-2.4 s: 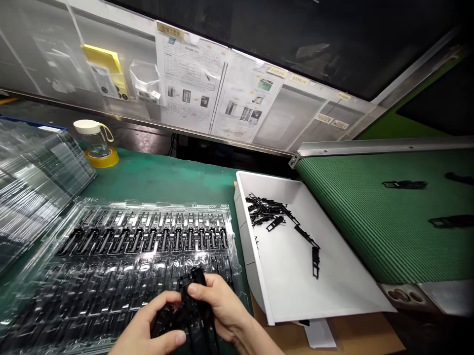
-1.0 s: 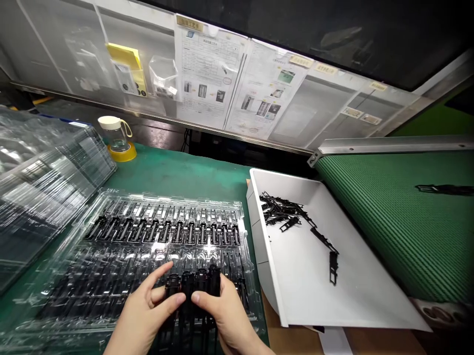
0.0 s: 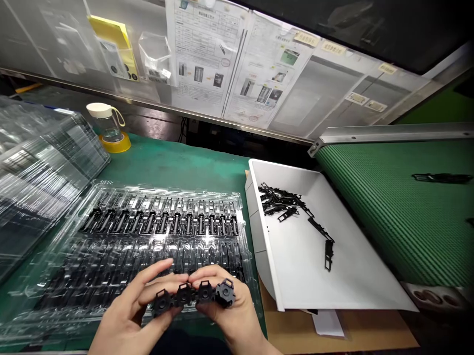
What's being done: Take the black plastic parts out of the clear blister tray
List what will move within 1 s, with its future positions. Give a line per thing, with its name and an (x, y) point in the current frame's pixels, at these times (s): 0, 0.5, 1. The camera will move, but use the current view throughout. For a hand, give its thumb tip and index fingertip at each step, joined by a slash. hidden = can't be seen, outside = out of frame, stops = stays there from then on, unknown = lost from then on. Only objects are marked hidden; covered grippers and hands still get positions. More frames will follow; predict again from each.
bunch of black plastic parts: (193, 296) (198, 299) (200, 304)
right hand: (195, 303)/(191, 288) (200, 305)/(195, 293) (216, 311)/(207, 300)

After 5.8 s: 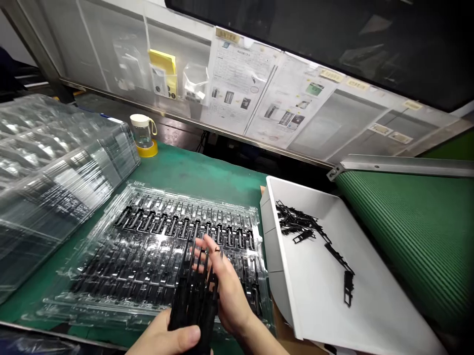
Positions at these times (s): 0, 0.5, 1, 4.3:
bunch of black plastic parts: (194, 304) (146, 301) (156, 277) hidden
right hand: (215, 250)/(205, 235) (159, 242)/(153, 257) (150, 238)/(156, 242) (239, 269)/(231, 257)

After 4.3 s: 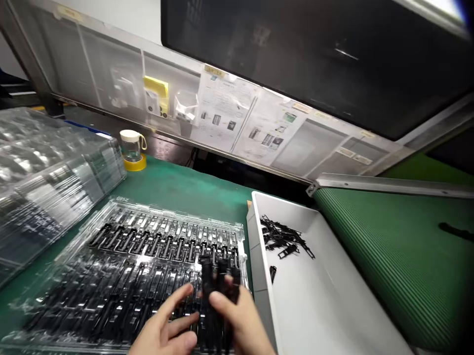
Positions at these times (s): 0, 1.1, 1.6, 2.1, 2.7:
bunch of black plastic parts: (218, 301) (186, 324) (186, 352) (163, 354) (45, 312)
right hand: (221, 290)/(215, 277) (185, 315)/(183, 319) outside/(167, 348) outside (37, 326)/(24, 313)

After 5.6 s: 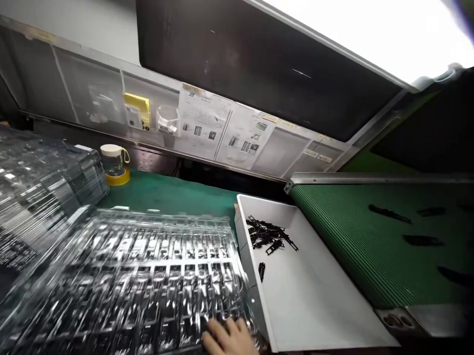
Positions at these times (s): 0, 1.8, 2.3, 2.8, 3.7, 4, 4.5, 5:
bunch of black plastic parts: hidden (256, 247) (250, 280) (201, 304) (192, 311) (197, 305) (180, 313) (173, 322)
right hand: (204, 348)/(205, 331) (257, 247)/(258, 243) (251, 269)/(235, 260) (206, 304)/(192, 290) (205, 277)/(195, 288) (215, 279)/(208, 277) (194, 313)/(189, 323) (190, 328)/(181, 336)

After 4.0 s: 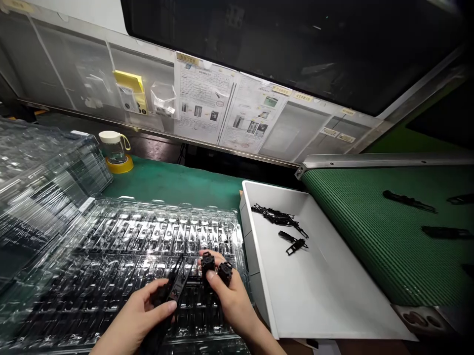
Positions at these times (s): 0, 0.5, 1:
bunch of black plastic parts: (193, 294) (176, 300) (166, 310)
left hand: (175, 297)/(172, 281) (150, 284)/(160, 275) (156, 280)/(159, 275)
right hand: (210, 269)/(203, 267) (190, 301)/(185, 310) (182, 319)/(174, 325)

